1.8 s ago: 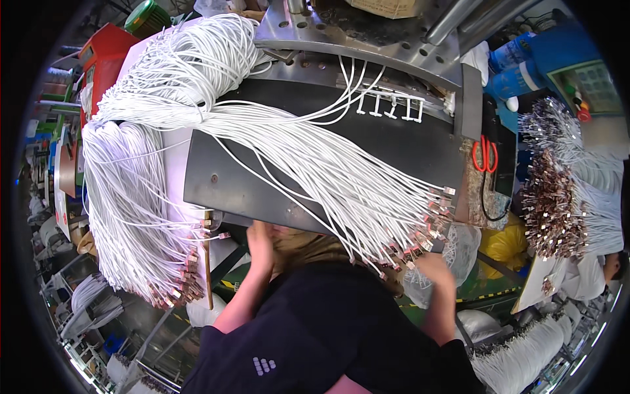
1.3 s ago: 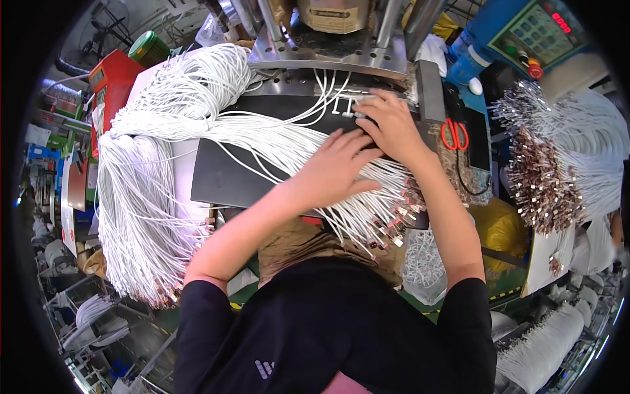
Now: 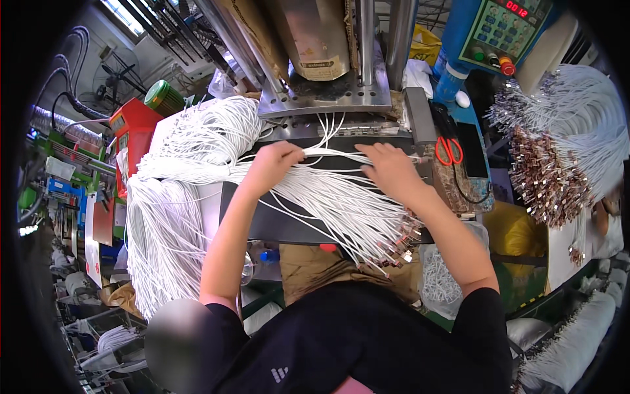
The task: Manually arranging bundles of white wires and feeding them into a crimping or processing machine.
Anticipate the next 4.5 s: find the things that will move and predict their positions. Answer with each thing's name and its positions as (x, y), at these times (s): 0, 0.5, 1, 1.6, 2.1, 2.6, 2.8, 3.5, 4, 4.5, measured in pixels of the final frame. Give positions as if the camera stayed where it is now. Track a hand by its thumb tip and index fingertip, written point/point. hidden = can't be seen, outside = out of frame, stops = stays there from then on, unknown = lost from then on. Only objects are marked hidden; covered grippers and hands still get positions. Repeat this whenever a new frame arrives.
metal connector jig bar: (360, 129) (360, 129) (360, 129) (360, 129) (353, 127) (363, 131) (360, 138) (366, 134) (369, 133) (372, 142)
set of four white cables: (333, 153) (350, 160) (368, 189) (351, 200) (347, 161) (353, 163) (357, 161) (355, 165) stops
left hand: (299, 155)/(298, 156) (324, 149)/(317, 154) (363, 193)/(369, 207) (366, 181)/(371, 186) (354, 146)/(359, 147) (366, 160)/(362, 162) (367, 162)/(363, 164) (362, 156)/(358, 163) (355, 147)/(356, 154) (355, 151)/(356, 161)
right hand: (376, 165)/(368, 150) (389, 172)/(385, 160) (381, 169)/(379, 156) (360, 158)/(350, 160) (379, 137)/(375, 125) (382, 146)/(373, 144) (382, 141)/(372, 137) (377, 145)/(373, 140) (377, 149)/(379, 145) (376, 157)/(379, 148)

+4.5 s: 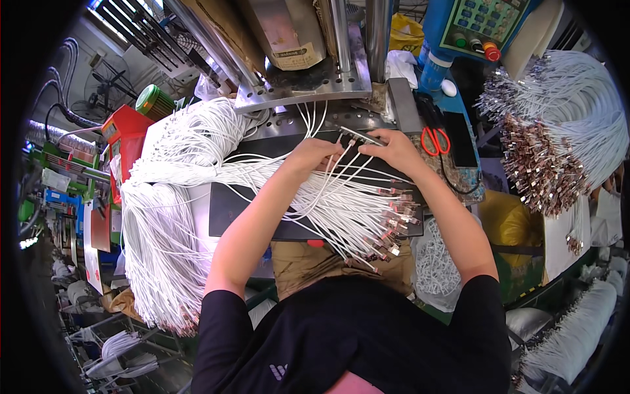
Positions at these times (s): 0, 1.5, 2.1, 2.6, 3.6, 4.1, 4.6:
white plastic molding runner: hidden (314, 96) (318, 133) stops
metal connector jig bar: (360, 136) (353, 153) (348, 146) hidden hidden hidden hidden
set of four white cables: (313, 121) (190, 119) hidden hidden hidden hidden hidden
set of four white cables: (341, 163) (337, 178) (341, 169) (318, 88) (319, 111) (308, 127) (308, 127)
left hand: (342, 145)/(343, 155) (204, 107)/(202, 104) (349, 192)/(345, 184) (339, 108)/(328, 111) (308, 97)/(303, 80) (273, 248)/(286, 258) (282, 248)/(289, 247)
right hand: (363, 151)/(367, 141) (339, 75)/(343, 62) (375, 150)/(372, 139) (337, 60)/(340, 59) (331, 94)/(332, 84) (425, 249)/(425, 247) (424, 256)/(428, 239)

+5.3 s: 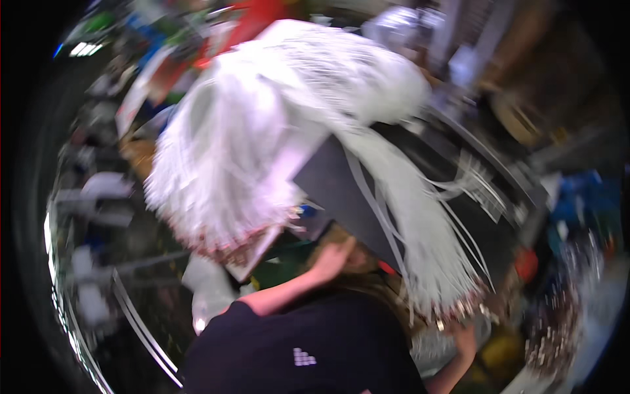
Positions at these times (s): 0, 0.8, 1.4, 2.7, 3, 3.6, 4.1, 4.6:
white plastic molding runner: (480, 189) (472, 348) hidden hidden hidden hidden hidden hidden
set of four white cables: hidden hidden (491, 243) (455, 245) (461, 206) (463, 214) stops
large fanned bundle of white cables: (408, 202) (414, 222) (434, 247) (420, 240) stops
left hand: (354, 241)/(358, 261) (425, 200)/(430, 178) (494, 252)/(501, 236) (470, 250)/(465, 253) (478, 193)/(479, 199) (473, 222)/(468, 221) (482, 220)/(474, 226) (474, 217)/(469, 220)
right hand: (455, 320)/(448, 326) (480, 338)/(465, 344) (487, 263)/(519, 233) (463, 237)/(462, 225) (482, 226)/(489, 210) (498, 217)/(490, 205) (489, 216)/(489, 201) (489, 220)/(489, 206)

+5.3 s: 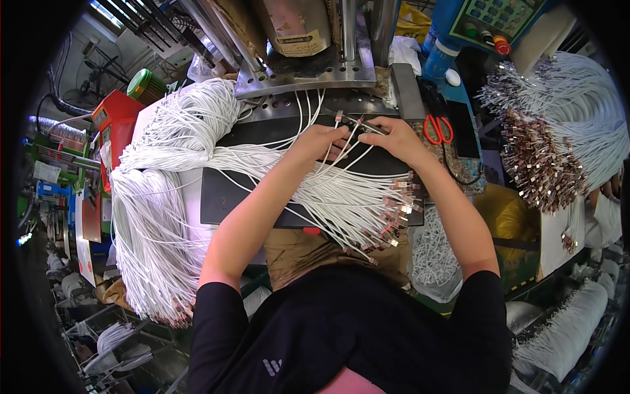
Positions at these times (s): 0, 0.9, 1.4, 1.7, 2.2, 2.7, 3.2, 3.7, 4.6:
white plastic molding runner: hidden hidden hidden hidden hidden (314, 105) (332, 117) stops
metal connector jig bar: hidden hidden hidden hidden hidden (321, 90) (312, 110) stops
metal connector jig bar: (361, 123) (359, 123) (359, 128) (351, 136) (351, 136) (351, 136) (337, 120) hidden hidden
set of four white cables: (309, 108) (309, 108) (309, 108) (309, 108) (286, 96) (155, 107) hidden hidden hidden
set of four white cables: (342, 151) (342, 152) (343, 159) (347, 165) (347, 165) (347, 165) (338, 147) (322, 66) (318, 87)
left hand: (347, 129)/(350, 138) (341, 135)/(342, 143) (341, 133)/(342, 145) (329, 123)/(320, 126) (319, 88)/(310, 91) (156, 104)/(158, 106) (345, 173)/(340, 169) (327, 85)/(321, 89) (306, 76)/(300, 55)
right hand: (362, 138)/(365, 127) (365, 140)/(367, 131) (368, 146)/(368, 134) (368, 121)/(372, 113) (336, 34)/(346, 21) (336, 92)/(336, 77) (373, 123)/(368, 113) (352, 38)/(357, 35) (324, 76)/(327, 62)

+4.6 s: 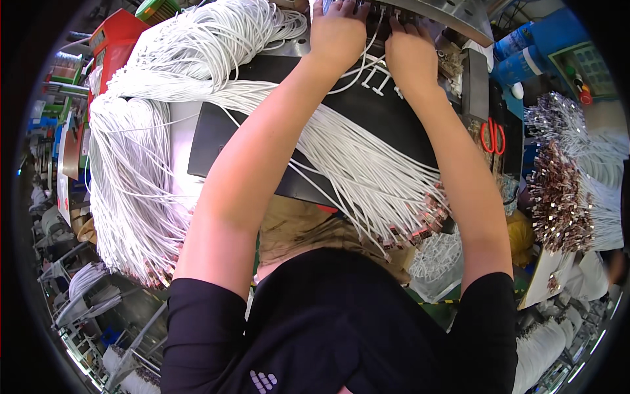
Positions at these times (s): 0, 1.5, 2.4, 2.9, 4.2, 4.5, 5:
white plastic molding runner: (378, 78) (378, 78) (482, 240) hidden hidden hidden hidden
set of four white cables: (372, 41) (361, 64) stops
set of four white cables: hidden hidden hidden (401, 144) (358, 102) (346, 112) (354, 168)
large fanned bundle of white cables: (345, 158) (345, 158) (337, 164) (348, 167) (330, 146) stops
left hand: (363, 24)/outside (232, 192)/(242, 185) (309, 119)/(310, 93) (365, 146)/(357, 133) (346, 112)/(335, 105) (328, 109)/(325, 103) (357, 167)/(352, 181)
right hand: (382, 32)/(390, 18) (396, 236)/(412, 215) (494, 220)/(482, 235) (430, 197)/(469, 158) (384, 129)/(389, 120) (371, 133)/(371, 129) (376, 147)/(376, 137)

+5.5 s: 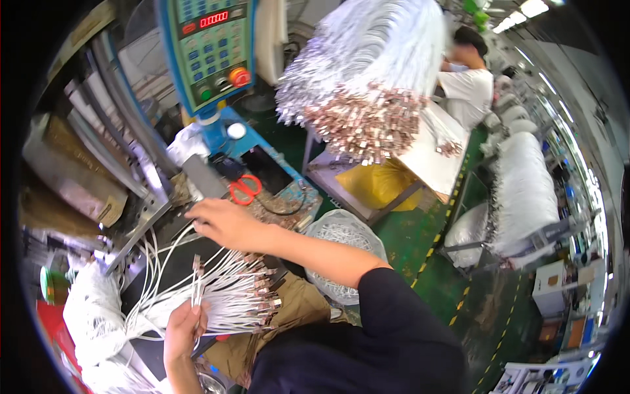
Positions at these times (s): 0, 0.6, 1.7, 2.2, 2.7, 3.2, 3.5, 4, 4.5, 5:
metal connector jig bar: (181, 235) (181, 235) (181, 235) (187, 235) (183, 235) (189, 234) (190, 227) (191, 229) (197, 235) (198, 234)
set of four white cables: (197, 293) (219, 284) (215, 291) (190, 265) (195, 262) (198, 260) (195, 264) (197, 263) (203, 263) (204, 263)
left hand: (197, 304)/(208, 307) (222, 292)/(235, 297) (219, 292)/(233, 298) (194, 252)/(204, 248) (193, 248)/(199, 251) (207, 253)/(205, 258) (187, 247)/(196, 252) (198, 248)/(206, 253) stops
right hand: (199, 233)/(191, 216) (207, 197)/(200, 210) (232, 242)/(224, 240) (207, 242)/(204, 233) (200, 233)/(188, 221) (196, 230)/(193, 228) (202, 230)/(199, 226) (205, 235)/(201, 230) (206, 242)/(205, 230) (209, 244)/(207, 234)

